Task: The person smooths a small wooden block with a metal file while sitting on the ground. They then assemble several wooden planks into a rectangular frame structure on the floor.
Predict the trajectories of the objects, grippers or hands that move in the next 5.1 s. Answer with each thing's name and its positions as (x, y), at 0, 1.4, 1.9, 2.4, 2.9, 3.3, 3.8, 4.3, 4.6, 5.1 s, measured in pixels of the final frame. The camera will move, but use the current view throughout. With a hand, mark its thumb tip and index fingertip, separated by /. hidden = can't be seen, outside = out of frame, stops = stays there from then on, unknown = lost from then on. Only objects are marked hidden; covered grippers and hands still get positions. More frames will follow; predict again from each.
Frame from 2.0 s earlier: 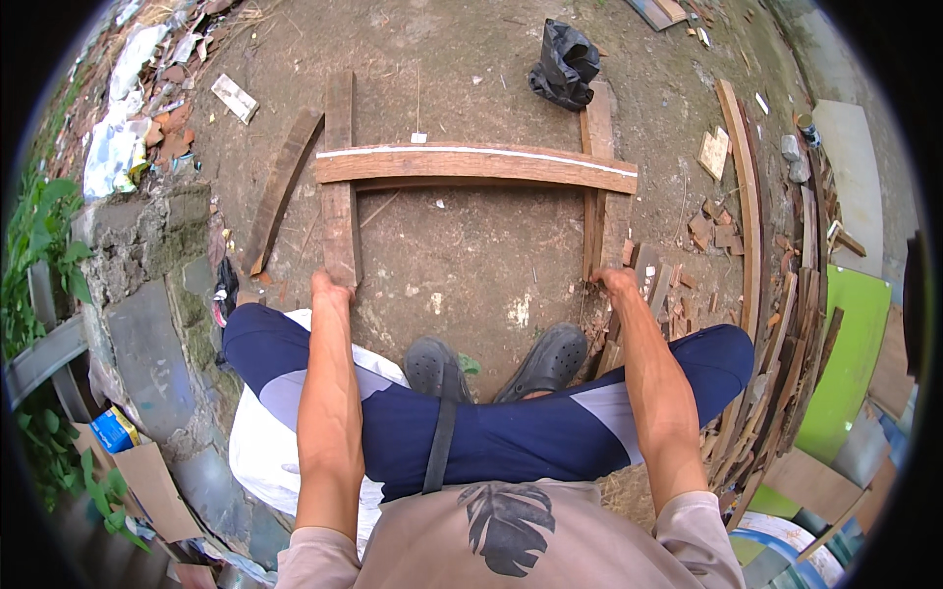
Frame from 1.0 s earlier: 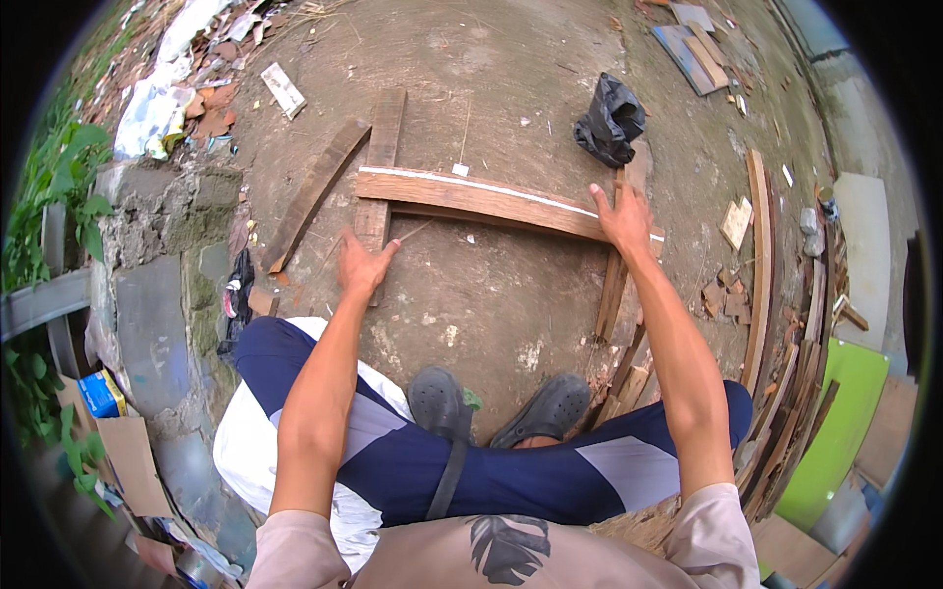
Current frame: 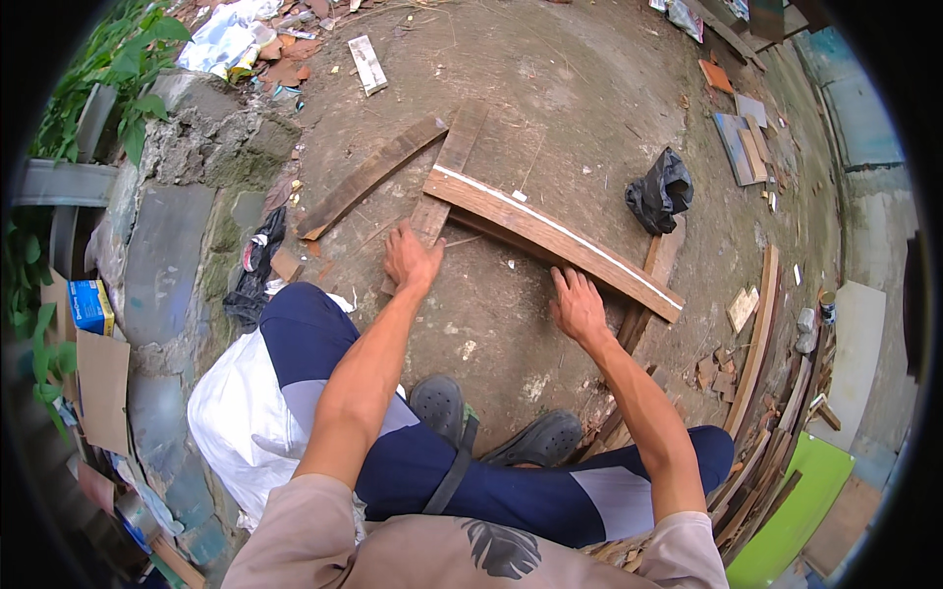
wooden plank with white stripe: (557, 240) (557, 240) (557, 240) (557, 240) (543, 231) (566, 236) (543, 235) (565, 257) (584, 253) (549, 244)
dark brown wooden beam: (438, 196) (460, 197) (433, 195) (553, 173) stops
left hand: (440, 242)/(404, 224) (430, 244)/(383, 234) (361, 248)/(376, 256) (413, 228)/(377, 227) (666, 288)/(643, 263) (665, 291)/(639, 270) (614, 251)/(571, 228) (618, 247)/(586, 231) (646, 314)/(643, 270) (599, 246)/(566, 234)
right hand: (555, 305)/(559, 268) (614, 358)/(634, 367) (619, 361)/(613, 376) (618, 364)/(609, 375) (599, 353)/(580, 368) (605, 358)/(585, 374) (607, 359)/(586, 374) (626, 367)/(594, 379) (629, 379)/(604, 386) (590, 347)/(626, 345)

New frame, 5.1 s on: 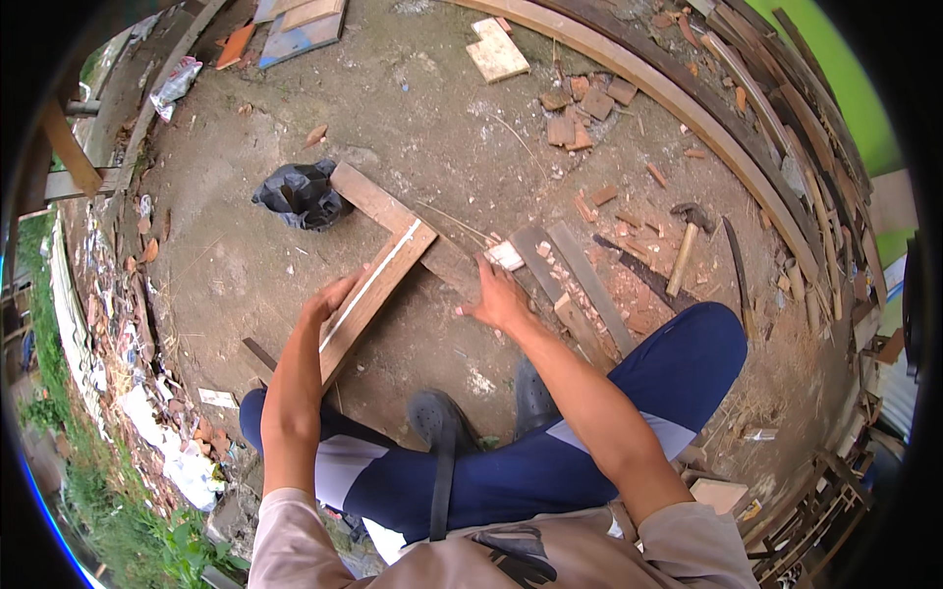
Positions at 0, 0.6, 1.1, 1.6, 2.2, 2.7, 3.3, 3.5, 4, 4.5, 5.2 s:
plain reddish wooden plank: hidden (326, 247) (215, 279) (257, 259) (307, 271) (295, 284) stops
dark brown wooden beam: (262, 358) (262, 358) (262, 358) (262, 358) (262, 358) (262, 358) (293, 426) (292, 421) (301, 423) (297, 418) (296, 427)
light brown wooden beam: (417, 239) (421, 223) (424, 226) (424, 227) (417, 236) (424, 222) (435, 217) (441, 207) (448, 209) stops
left hand: (364, 265)/(360, 280) (311, 232)/(312, 255) (188, 238)/(202, 255) (285, 223)/(267, 231) (313, 252)/(293, 246) (303, 435)/(307, 445) (374, 431)/(356, 439) (366, 424)/(347, 430) (353, 441)/(369, 428) (346, 435)/(360, 425) (375, 429)/(343, 440)
right hand: (461, 313)/(484, 253) (481, 298)/(494, 251) (482, 298)/(492, 256) (480, 297)/(499, 260) (474, 308)/(490, 266) (482, 297)/(511, 256) (505, 295)/(515, 242) (510, 282)/(514, 232) (495, 239)/(520, 239) (497, 294)/(525, 239) (508, 283)/(524, 230)

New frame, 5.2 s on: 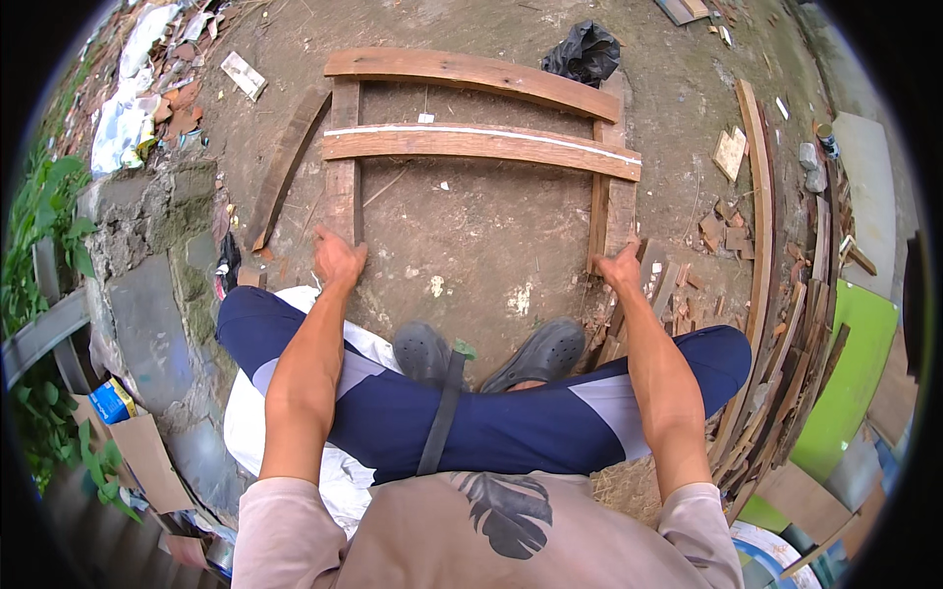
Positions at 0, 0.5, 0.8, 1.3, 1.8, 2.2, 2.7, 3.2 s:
left hand: (363, 248)/(317, 229) (364, 247)/(317, 228) (362, 235)/(317, 223) (364, 246)/(318, 227) (364, 236)/(320, 228) (366, 240)/(323, 235) (319, 230)/(342, 232) (323, 241)/(344, 235)
right hand: (594, 258)/(634, 242) (595, 264)/(633, 242) (590, 265)/(638, 241) (594, 264)/(637, 242) (595, 263)/(637, 242) (599, 240)/(632, 237) (617, 234)/(620, 252) (613, 230)/(615, 246)

